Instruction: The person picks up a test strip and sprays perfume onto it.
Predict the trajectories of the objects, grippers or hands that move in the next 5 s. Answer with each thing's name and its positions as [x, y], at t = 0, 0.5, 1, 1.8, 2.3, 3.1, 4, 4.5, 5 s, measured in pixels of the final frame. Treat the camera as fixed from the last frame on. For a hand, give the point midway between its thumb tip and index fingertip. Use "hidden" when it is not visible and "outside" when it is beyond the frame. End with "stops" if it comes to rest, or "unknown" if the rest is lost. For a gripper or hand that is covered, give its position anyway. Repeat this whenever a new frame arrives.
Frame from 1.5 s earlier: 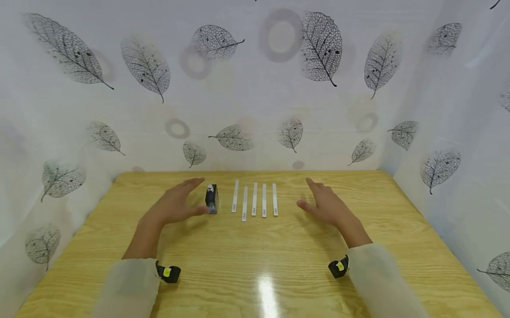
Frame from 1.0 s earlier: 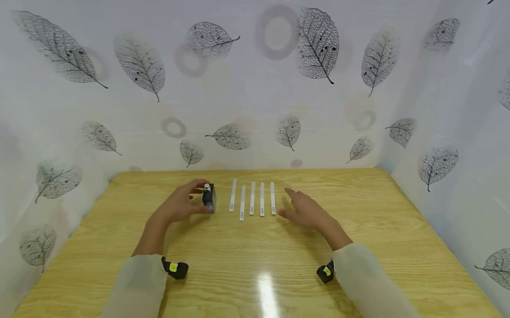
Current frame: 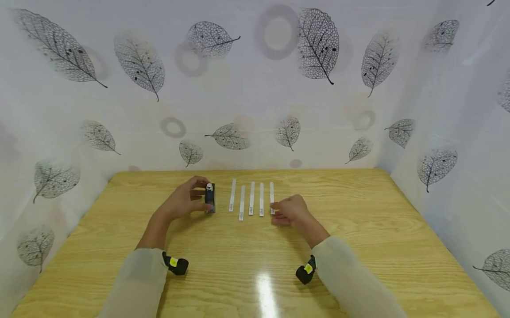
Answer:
dark glass perfume bottle: [210, 197] [212, 188] [217, 183] [227, 178] [230, 176] [227, 177] stops
white paper test strip: [272, 198] [275, 188] [274, 174] [260, 170] [254, 169] [247, 171] [243, 174] stops
left hand: [210, 196] [211, 183] [218, 177] [231, 172] [234, 170] [232, 172] stops
right hand: [274, 205] [277, 204] [276, 191] [262, 181] [259, 185] [255, 189] [251, 193] stops

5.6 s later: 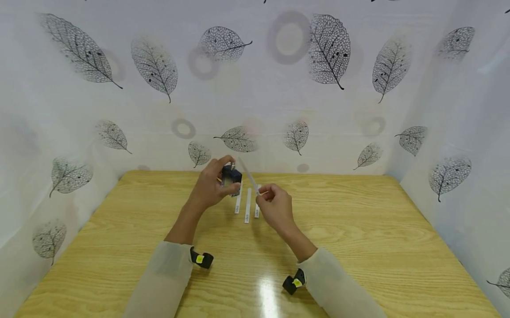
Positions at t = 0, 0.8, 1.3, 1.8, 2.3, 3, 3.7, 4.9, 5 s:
white paper test strip: [249, 176] [250, 176] [268, 177] [290, 172] [293, 184] [291, 190] [285, 196] [282, 188] [282, 188]
right hand: [258, 196] [259, 195] [270, 189] [289, 186] [295, 195] [294, 201] [287, 205] [277, 206] [274, 208]

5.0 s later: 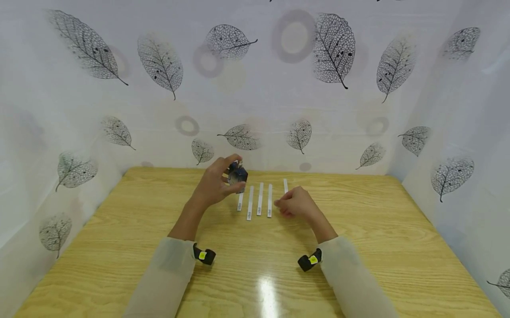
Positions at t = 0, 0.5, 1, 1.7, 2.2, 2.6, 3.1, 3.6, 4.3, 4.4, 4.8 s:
white paper test strip: [270, 201] [270, 201] [270, 199] [272, 198] [272, 196] [272, 195] [271, 193] [268, 183] [264, 174] [260, 172] [255, 171]
right hand: [276, 206] [269, 217] [268, 220] [277, 218] [270, 216] [271, 214] [273, 213] [274, 202] [270, 186] [268, 187] [265, 191]

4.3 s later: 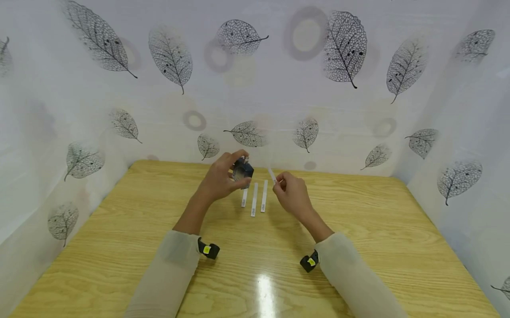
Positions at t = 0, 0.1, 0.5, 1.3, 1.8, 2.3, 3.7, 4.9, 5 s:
white paper test strip: [270, 171] [267, 170] [262, 169] [261, 170] [260, 172] [261, 172] [261, 173] [280, 185] [280, 188]
right hand: [276, 184] [274, 185] [271, 188] [271, 190] [270, 191] [270, 192] [272, 193] [280, 198] [281, 198]

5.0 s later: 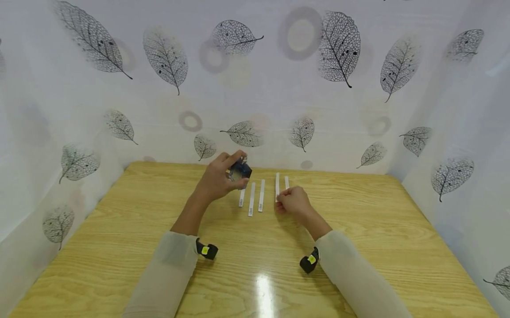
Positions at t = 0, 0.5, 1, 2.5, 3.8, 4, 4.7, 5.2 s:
right hand: [278, 197] [279, 197] [281, 199] [259, 213] [270, 210] [268, 210] [266, 214] [267, 205]

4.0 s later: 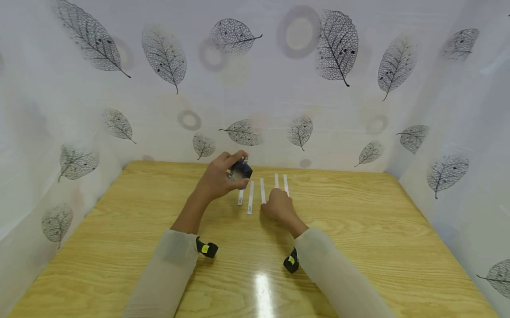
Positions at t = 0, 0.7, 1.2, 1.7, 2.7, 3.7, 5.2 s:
white paper test strip: [263, 191] [263, 191] [260, 191] [267, 171] [258, 166] stops
right hand: [267, 207] [265, 212] [266, 203] [270, 187] [264, 188] stops

